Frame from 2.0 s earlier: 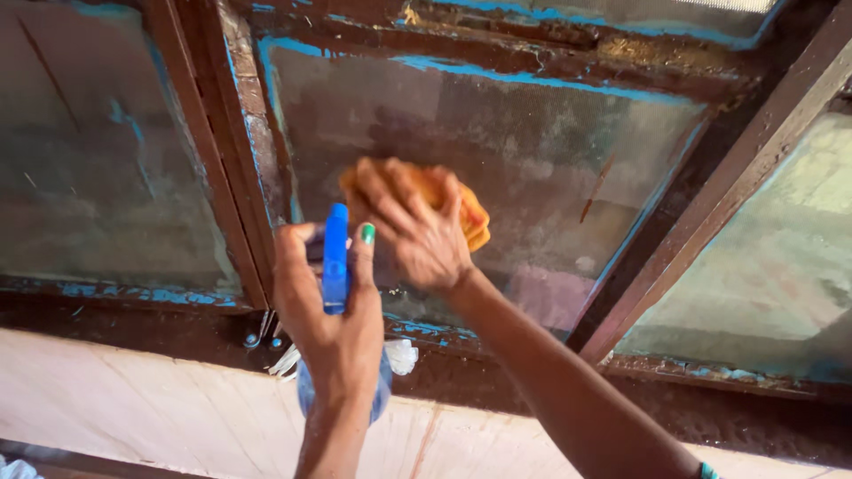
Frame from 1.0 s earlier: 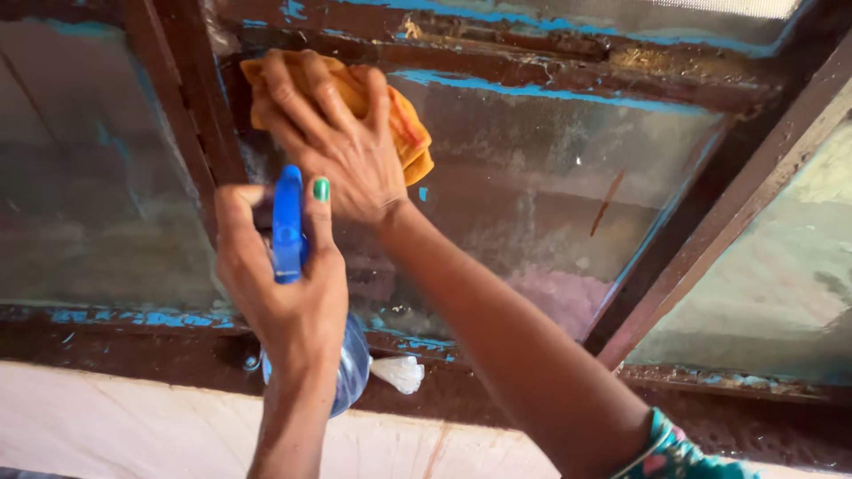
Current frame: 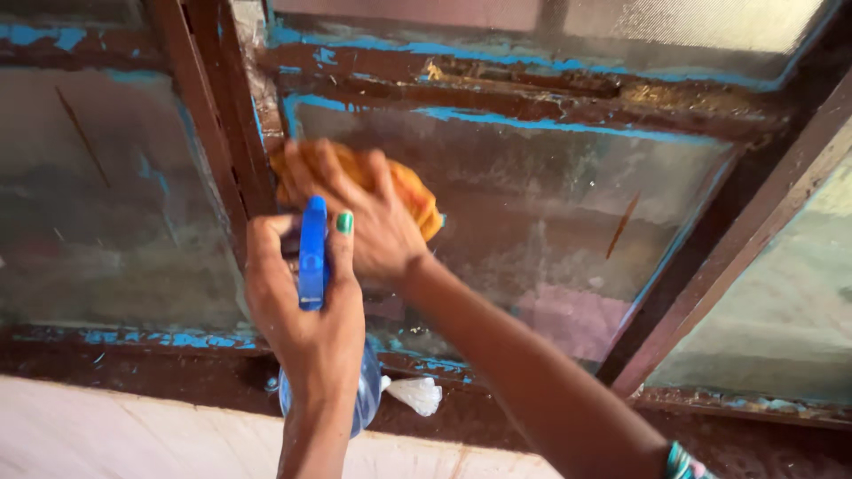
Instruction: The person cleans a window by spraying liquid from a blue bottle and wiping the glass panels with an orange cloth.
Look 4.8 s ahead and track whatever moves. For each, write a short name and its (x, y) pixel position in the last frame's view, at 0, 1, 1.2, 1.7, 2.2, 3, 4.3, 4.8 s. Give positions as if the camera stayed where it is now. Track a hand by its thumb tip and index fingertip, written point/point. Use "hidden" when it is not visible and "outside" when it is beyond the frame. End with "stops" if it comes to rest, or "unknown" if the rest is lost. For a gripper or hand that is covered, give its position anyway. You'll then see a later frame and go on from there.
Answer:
blue spray bottle: (321, 319) (359, 354) (366, 357) (355, 365) (333, 354) (315, 354) (435, 382) (455, 409)
orange cloth: (365, 189) (442, 273) (482, 189) (444, 224) (375, 204) (357, 179) (538, 174) (537, 293)
left hand: (344, 216)/(308, 229) (382, 240)/(344, 256) (390, 248)/(354, 263) (378, 255)/(341, 269) (353, 254)/(321, 264) (336, 252)/(308, 262) (464, 272)/(431, 290) (492, 299)/(458, 313)
right hand: (309, 240)/(288, 184) (413, 312)/(392, 287) (434, 230)/(417, 184) (392, 259)/(370, 211) (332, 258)/(310, 209) (317, 214)/(286, 152) (493, 231)/(471, 198) (492, 328)/(475, 310)

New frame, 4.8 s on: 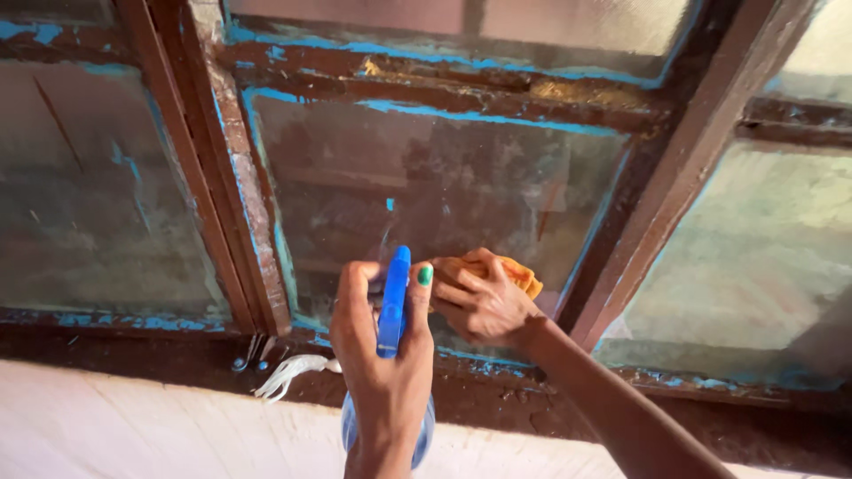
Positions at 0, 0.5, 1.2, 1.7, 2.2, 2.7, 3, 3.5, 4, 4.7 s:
blue spray bottle: (389, 362) (438, 366) (438, 380) (432, 423) (425, 459) outside outside (422, 428) (402, 412) (396, 400)
orange cloth: (490, 277) (549, 187) (545, 212) (535, 251) (513, 317) (524, 310) (521, 356) (517, 276) (466, 331) (459, 328)
left hand: (424, 266)/(396, 280) (475, 278)/(443, 290) (475, 291)/(436, 299) (471, 339)/(439, 342) (473, 380)/(440, 375) (483, 418)/(449, 414) (463, 394)/(434, 403) (453, 340)/(420, 348) (418, 331)/(391, 338) (415, 310)/(390, 325)
right hand: (450, 309)/(433, 292) (510, 210)/(508, 171) (511, 230)/(505, 191) (503, 274)/(489, 252) (494, 361)/(464, 324) (506, 336)/(483, 317) (489, 388)/(475, 360) (503, 299)/(479, 267) (459, 381)/(420, 350) (462, 372)/(428, 348)

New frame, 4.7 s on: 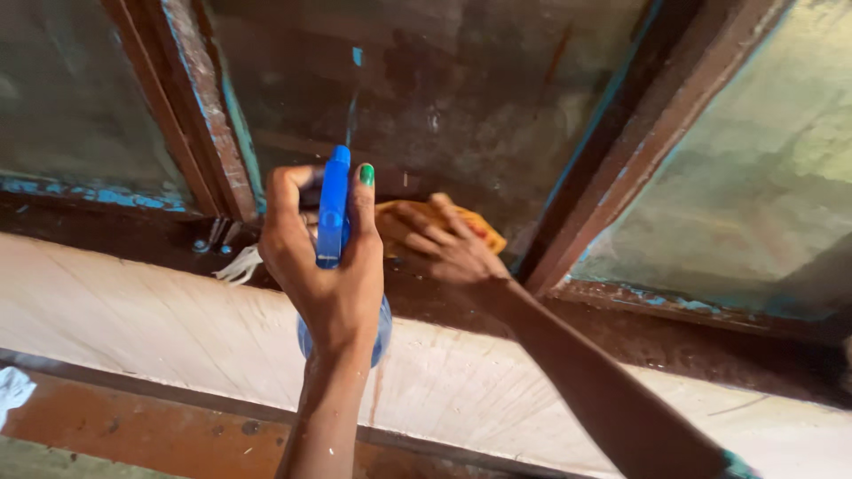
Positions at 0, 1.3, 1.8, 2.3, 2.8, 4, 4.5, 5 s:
blue spray bottle: (337, 270) (256, 271) (250, 261) (240, 266) (225, 257) outside outside outside
orange cloth: (434, 226) (358, 193) (287, 169) (319, 178) (310, 109) outside outside outside
left hand: (364, 173)/(334, 187) (286, 185)/(256, 180) (283, 177)/(253, 169) (272, 179)/(242, 177) (260, 161)/(231, 158) outside outside outside
right hand: (433, 272)/(400, 244) (323, 243)/(295, 218) (266, 213)/(231, 180) (293, 228)/(257, 198) (284, 152)/(245, 102) outside outside unknown

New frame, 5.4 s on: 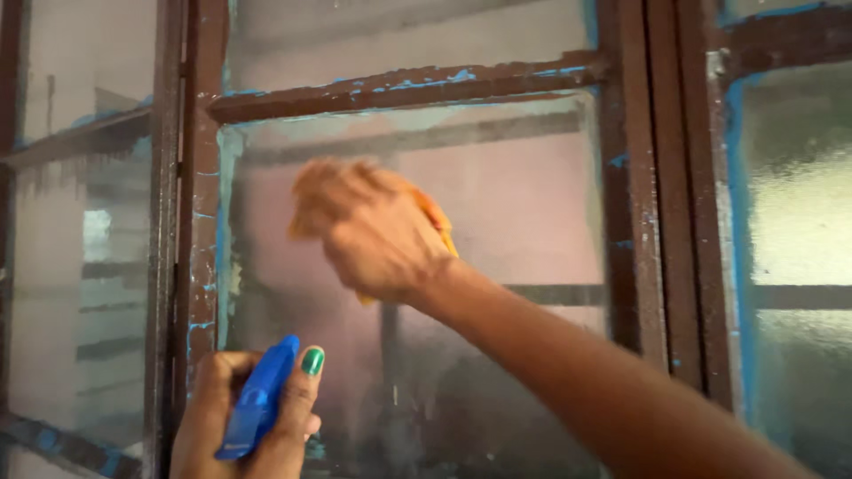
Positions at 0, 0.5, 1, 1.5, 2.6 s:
blue spray bottle: (253, 423) (276, 367) (273, 383) (194, 378) (188, 373)
orange cloth: (378, 220) (366, 285) (326, 266) (330, 307) (260, 238)
left hand: (318, 348)/(288, 365) (316, 296)/(282, 314) (304, 281)/(254, 280) (228, 275)/(174, 294) (221, 308)/(167, 328)
right hand: (328, 268)/(292, 236) (336, 352)/(316, 327) (301, 318)/(252, 271) (299, 346)/(260, 298) (223, 269)/(196, 221)

